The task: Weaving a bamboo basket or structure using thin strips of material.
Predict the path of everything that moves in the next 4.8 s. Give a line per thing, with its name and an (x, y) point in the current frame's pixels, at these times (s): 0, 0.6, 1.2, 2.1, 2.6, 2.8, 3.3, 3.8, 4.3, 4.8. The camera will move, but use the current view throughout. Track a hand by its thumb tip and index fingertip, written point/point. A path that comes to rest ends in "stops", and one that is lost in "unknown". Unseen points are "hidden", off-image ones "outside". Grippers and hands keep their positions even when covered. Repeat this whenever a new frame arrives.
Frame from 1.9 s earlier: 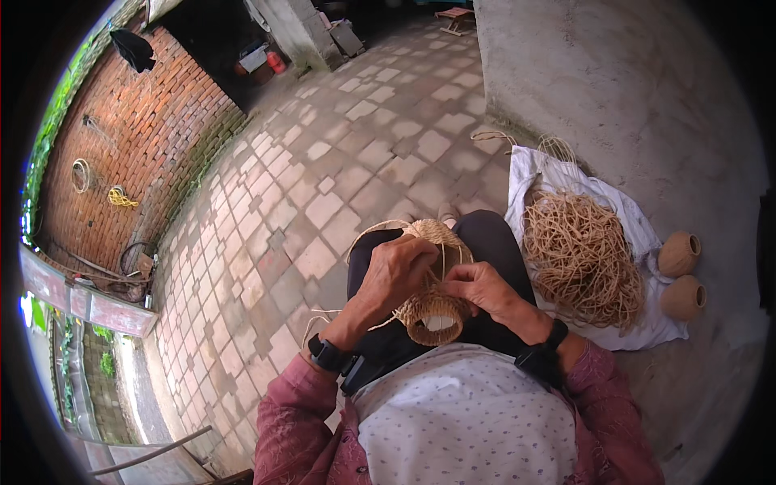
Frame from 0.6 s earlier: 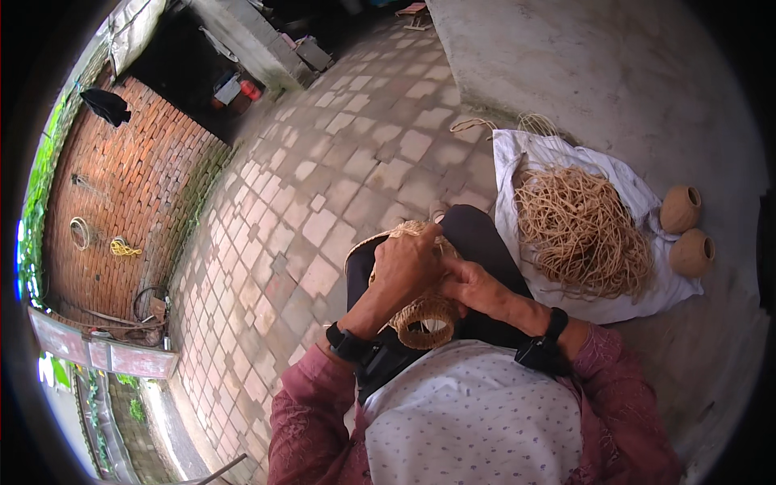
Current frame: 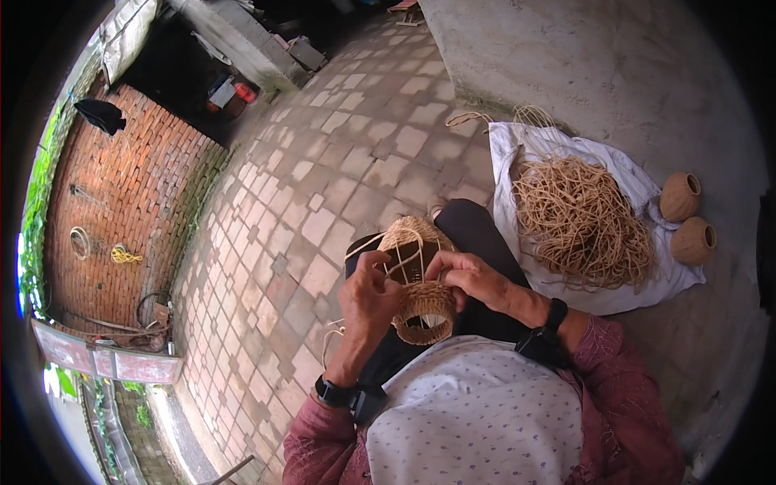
long tan weaving strand: (394, 266) (377, 278) (391, 258) (373, 260) (385, 213) (393, 222) (386, 271) (375, 282) (395, 258) (416, 251)
left hand: (388, 281)/(386, 260) (370, 274)/(371, 275) (401, 264)/(397, 253) (383, 262)/(381, 252) (377, 211)/(384, 213) (387, 224)/(387, 219) (408, 250)/(395, 237) (367, 293)/(360, 276) (390, 270)/(390, 265) (390, 271)/(389, 269)
right hand: (441, 279)/(430, 280) (420, 298)/(406, 279) (416, 297)/(415, 279) (438, 272)/(429, 257) (413, 300)/(408, 272) (411, 306)/(416, 276) (410, 304)/(420, 277) (426, 270)/(423, 255) (455, 247)/(450, 236) (482, 205)/(472, 195)

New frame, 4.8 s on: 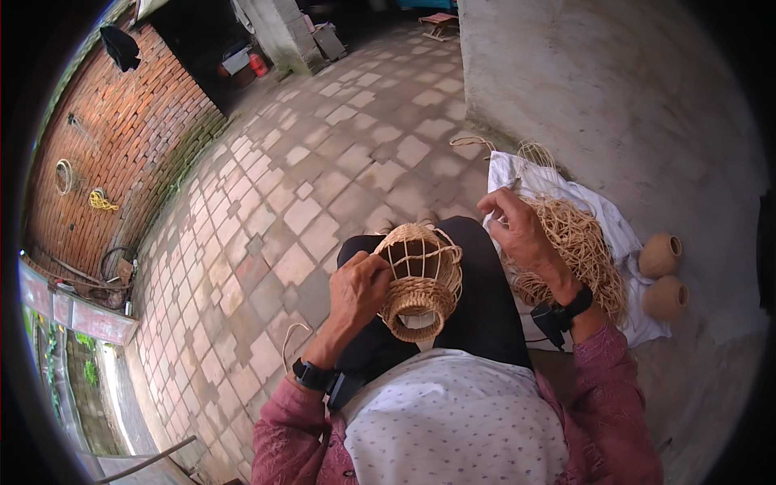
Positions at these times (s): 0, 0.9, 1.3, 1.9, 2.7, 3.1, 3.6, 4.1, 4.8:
long tan weaving strand: (418, 257) (414, 259) (353, 271) (341, 272) (316, 277) (309, 295) (331, 281) (344, 259) (342, 270)
left hand: (388, 272)/(386, 270) (384, 273)/(381, 272) (353, 278)/(351, 267) (340, 272)/(339, 262) (284, 290)/(288, 281) (278, 305)/(277, 296) (390, 312)/(387, 300) (380, 279)/(375, 270) (371, 295)/(369, 293)
right hand: (491, 227)/(484, 215) (484, 274)/(471, 258) (442, 286)/(434, 269) (451, 283)/(441, 269) (457, 284)/(443, 272) (455, 253)/(443, 244) (416, 257)/(423, 260) (415, 278)/(421, 273) (425, 286)/(414, 277)

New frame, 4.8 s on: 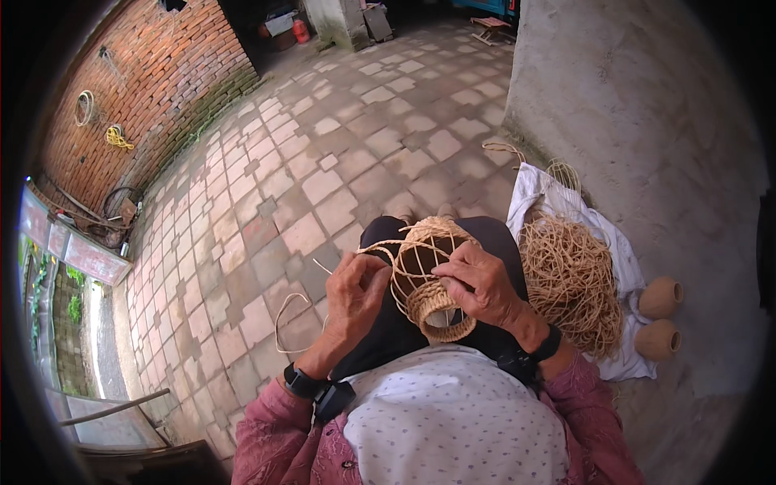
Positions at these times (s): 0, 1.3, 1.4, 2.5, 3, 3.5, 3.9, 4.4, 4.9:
partly woven vase-shaped basket: (436, 276) (436, 271) (434, 270) (442, 271) (436, 270) (429, 268) (412, 273) (432, 268) (430, 271)
long tan weaving strand: (369, 249) (384, 227) (386, 224) (383, 227) (498, 197) (498, 243) (466, 250) (475, 248) (467, 246)
left hand: (394, 279)/(391, 277) (416, 257)/(417, 245) (395, 262)/(392, 256) (433, 263)/(439, 258) (414, 278)/(414, 259) (417, 272)/(410, 273) (397, 264)/(398, 254) (372, 257)/(366, 254) (381, 254)/(376, 254)
right hand: (451, 279)/(443, 268) (458, 281)/(455, 274) (458, 284)/(454, 275) (458, 227)/(464, 219) (612, 270)/(610, 277) (574, 250)/(573, 250) (488, 229)/(487, 226) (498, 259)/(495, 255) (490, 261)/(489, 257)

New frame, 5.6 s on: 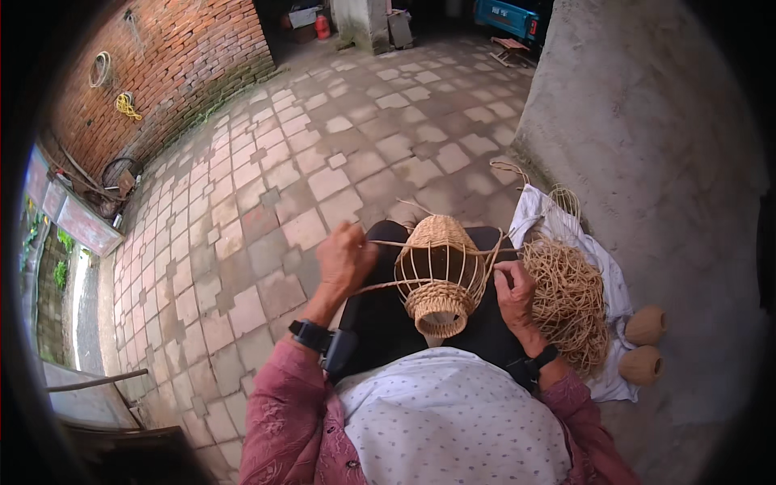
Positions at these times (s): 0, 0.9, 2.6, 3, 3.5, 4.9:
long tan weaving strand: (386, 244) (413, 222) (217, 367) (312, 317) (365, 266) (418, 267)
left hand: (360, 246)/(354, 246) (413, 251)/(410, 248) (177, 350)/(177, 354) (308, 266)/(308, 270) (435, 260)/(433, 254) (415, 272)/(410, 273)
right hand: (500, 272)/(499, 268) (495, 274)/(490, 269) (516, 254)/(516, 247) (460, 254)/(459, 253) (476, 267)/(470, 265) (479, 268)/(475, 264)

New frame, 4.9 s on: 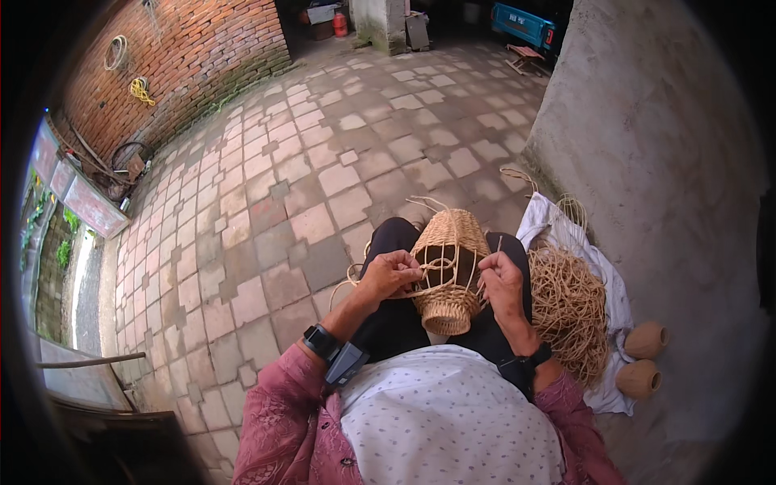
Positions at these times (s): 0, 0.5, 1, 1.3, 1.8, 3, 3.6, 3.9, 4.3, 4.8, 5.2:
long tan weaving strand: (424, 267) (454, 258) (452, 266) (367, 251) (352, 298) (398, 253) (325, 274) (320, 261) (299, 291) (290, 332) (402, 308)
left hand: (421, 271)/(416, 272) (438, 260)/(441, 256) (438, 266)/(444, 257) (321, 238)/(330, 228) (296, 245)/(304, 241) (418, 280)/(409, 278) (295, 273)/(290, 279) (289, 253)/(287, 259) (251, 260)/(252, 256) (226, 280)/(232, 278) (443, 261)/(438, 262)
right hand: (484, 270)/(480, 267) (482, 269)/(490, 267) (484, 268)/(496, 260) (486, 269)/(498, 260) (485, 266)/(495, 261) (475, 265)/(486, 255) (482, 266)/(491, 257) (481, 268)/(489, 260) (487, 275)/(494, 271) (468, 252)/(469, 243) (471, 256)/(468, 251)

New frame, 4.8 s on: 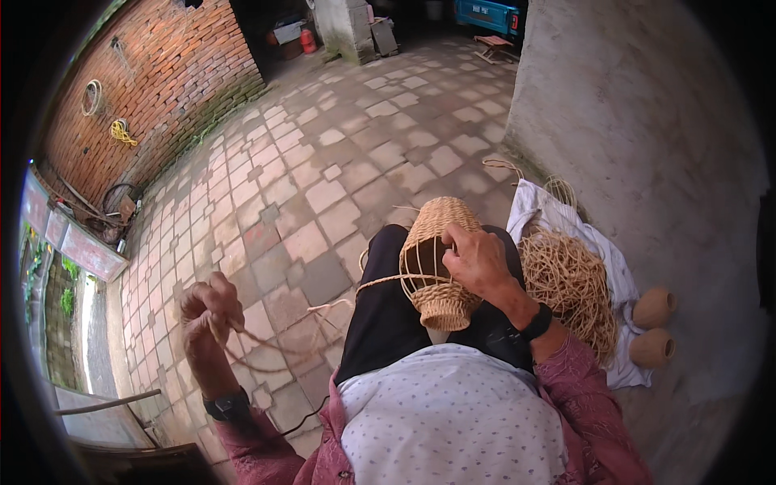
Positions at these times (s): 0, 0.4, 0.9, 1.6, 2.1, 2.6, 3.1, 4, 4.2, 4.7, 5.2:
partly woven vase-shaped basket: (444, 262) (440, 261) (448, 269) (443, 276) (443, 276) (445, 276) (440, 276) (440, 276) (442, 276) (441, 276) (450, 278)
long tan weaving strand: (285, 349) (394, 313) (494, 301) (491, 317) (379, 258) (330, 310) (383, 294) (385, 276) (350, 283) (343, 297) (285, 316)
left hand: (220, 308)/(225, 305) (428, 262)/(423, 264) (429, 254)/(429, 243) (431, 255)/(432, 249) (329, 250)/(334, 240) (272, 259)/(277, 254) (356, 269)/(352, 266) (370, 279)/(363, 281) (342, 284)/(331, 291) (343, 299)/(334, 308) (248, 306)/(246, 293)
right hand: (452, 249)/(451, 241) (455, 252)/(452, 249) (475, 254)/(478, 251) (479, 265)/(480, 265) (473, 261)/(481, 260) (476, 262)/(483, 261) (471, 263)/(477, 263) (467, 261)/(474, 263) (470, 260)/(476, 260) (470, 260)/(476, 260) (431, 253)/(435, 238)

